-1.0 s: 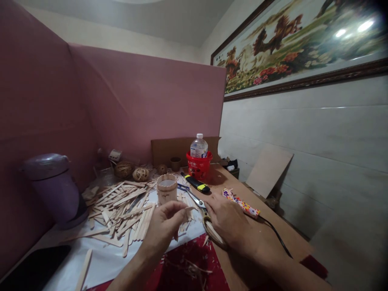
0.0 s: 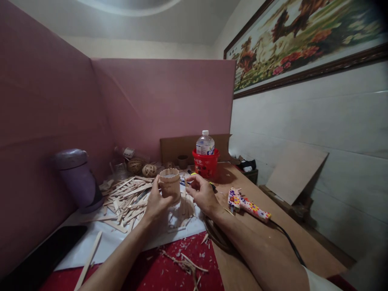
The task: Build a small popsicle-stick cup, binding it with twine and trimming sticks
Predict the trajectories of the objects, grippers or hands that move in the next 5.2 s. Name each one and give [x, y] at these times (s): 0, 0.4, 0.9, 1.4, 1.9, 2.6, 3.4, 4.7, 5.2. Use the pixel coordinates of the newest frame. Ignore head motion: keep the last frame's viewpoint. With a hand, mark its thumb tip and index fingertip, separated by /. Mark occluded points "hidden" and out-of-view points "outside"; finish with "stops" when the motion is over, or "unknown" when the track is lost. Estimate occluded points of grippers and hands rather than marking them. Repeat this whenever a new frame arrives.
popsicle-stick cup: [170, 185] [170, 191] [173, 195] stops
small wooden stick piece: [186, 183] [182, 190] [180, 192] [177, 195] [175, 194] [178, 192] [174, 194] [175, 194] [178, 193]
left hand: [178, 194]/[167, 176] [178, 194]/[173, 184] [179, 197]/[177, 186] [178, 192]/[175, 188] [175, 191]/[173, 189] unknown
right hand: [187, 189]/[187, 185] [183, 191]/[181, 193] [183, 194]/[182, 194] [181, 195]/[180, 199] [180, 197]/[176, 199] [180, 193]/[179, 197] [183, 200]/[176, 200] [177, 194]/[184, 200] [177, 193]/[183, 199]

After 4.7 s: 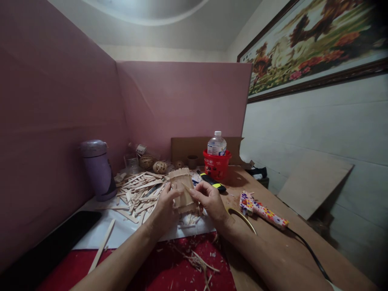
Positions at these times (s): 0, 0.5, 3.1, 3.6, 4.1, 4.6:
gold-handled scissors: [234, 212] [234, 212] [207, 215] [202, 215] [200, 216] [199, 218]
popsicle-stick cup: [182, 190] [182, 189] [170, 180] stops
left hand: [187, 191]/[184, 183] [188, 187]/[182, 180] [189, 189]/[187, 199] [186, 187]/[184, 201] [187, 189]/[182, 203] [186, 190]/[182, 205]
right hand: [189, 188]/[196, 195] [189, 187]/[194, 194] [198, 222]/[202, 229] [193, 226]/[193, 224] [195, 224]/[190, 223] [190, 219]/[187, 226]

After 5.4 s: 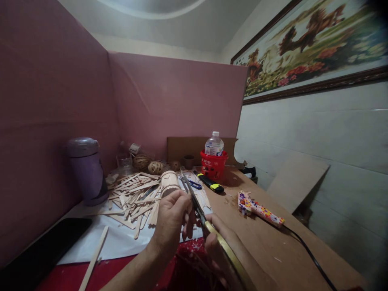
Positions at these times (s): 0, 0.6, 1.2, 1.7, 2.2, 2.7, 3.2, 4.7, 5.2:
gold-handled scissors: [207, 225] [205, 225] [209, 226] [207, 225] [207, 223] [209, 224] hidden [227, 206] [227, 206]
small wooden stick piece: [189, 196] [189, 196] [190, 194] [191, 196] [191, 193] [191, 195] hidden [185, 190] [193, 183]
left hand: [191, 195]/[188, 211] [190, 194]/[188, 209] [194, 194]/[188, 210] [193, 194]/[189, 209] [193, 192]/[190, 206] [195, 194]/[190, 208] [194, 193]/[189, 206] [185, 186]/[189, 193] [171, 174]/[158, 174]
right hand: [203, 227]/[190, 231] [200, 239]/[190, 230] [204, 233]/[194, 229] [195, 231]/[193, 227] [186, 235]/[194, 227] [192, 232]/[194, 228] unknown

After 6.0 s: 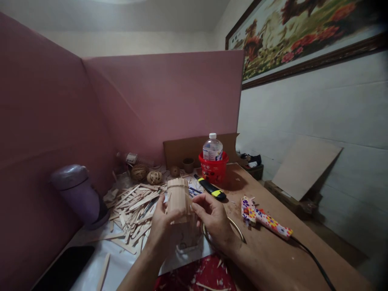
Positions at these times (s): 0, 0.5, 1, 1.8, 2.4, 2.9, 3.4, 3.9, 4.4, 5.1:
popsicle-stick cup: [179, 200] [180, 206] [181, 211] [180, 210] [178, 211] [180, 212] [181, 211] [183, 212] [181, 213] [178, 214]
small wooden stick piece: [192, 203] [187, 208] [189, 208] [185, 206] [182, 211] [184, 211] [186, 211] [185, 209] [186, 209] [182, 210]
left hand: [183, 206]/[169, 192] [184, 207]/[177, 199] [183, 206]/[182, 203] [169, 201]/[176, 199] [178, 205]/[178, 203] [179, 205]/[178, 202] [184, 208]/[180, 201] [183, 209]/[181, 201] [183, 208]/[181, 203] [179, 206]/[179, 205]
right hand: [191, 203]/[192, 205] [189, 210]/[190, 213] [192, 209]/[190, 212] [194, 214]/[187, 211] [190, 223]/[180, 217] [191, 219]/[182, 216] [194, 222]/[187, 217] [196, 221]/[185, 209] [195, 223]/[184, 211] [192, 223]/[182, 214]

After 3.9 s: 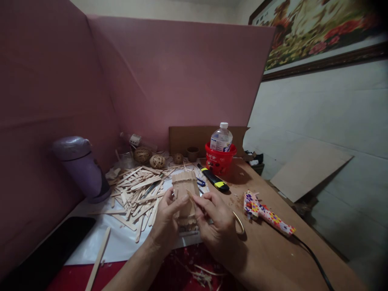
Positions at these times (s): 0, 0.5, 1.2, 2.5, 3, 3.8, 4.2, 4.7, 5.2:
left hand: [189, 194]/[185, 186] [188, 193]/[186, 188] [184, 191]/[183, 190] [184, 191]/[185, 192] [186, 192]/[183, 193] [187, 194]/[184, 191] [185, 192]/[186, 192] stops
right hand: [200, 207]/[190, 195] [198, 209]/[189, 196] [196, 209]/[186, 199] [201, 208]/[193, 201] [193, 209]/[185, 201] [194, 208]/[187, 202] [199, 208]/[190, 200] [194, 213]/[184, 204] [197, 211]/[187, 202]

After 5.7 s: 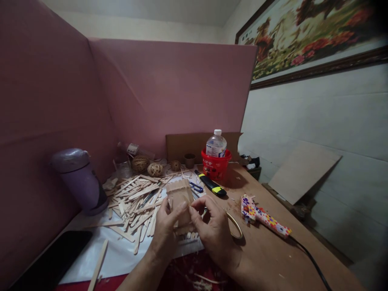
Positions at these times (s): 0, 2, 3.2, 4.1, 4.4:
popsicle-stick cup: [181, 205] [176, 200] [193, 214] stops
colorful patterned glue gun: [264, 217] hidden [222, 206] stops
left hand: [187, 200]/[184, 196] [175, 199]/[175, 194] [192, 211]/[195, 195] [195, 211]/[199, 198] [197, 212]/[200, 198]

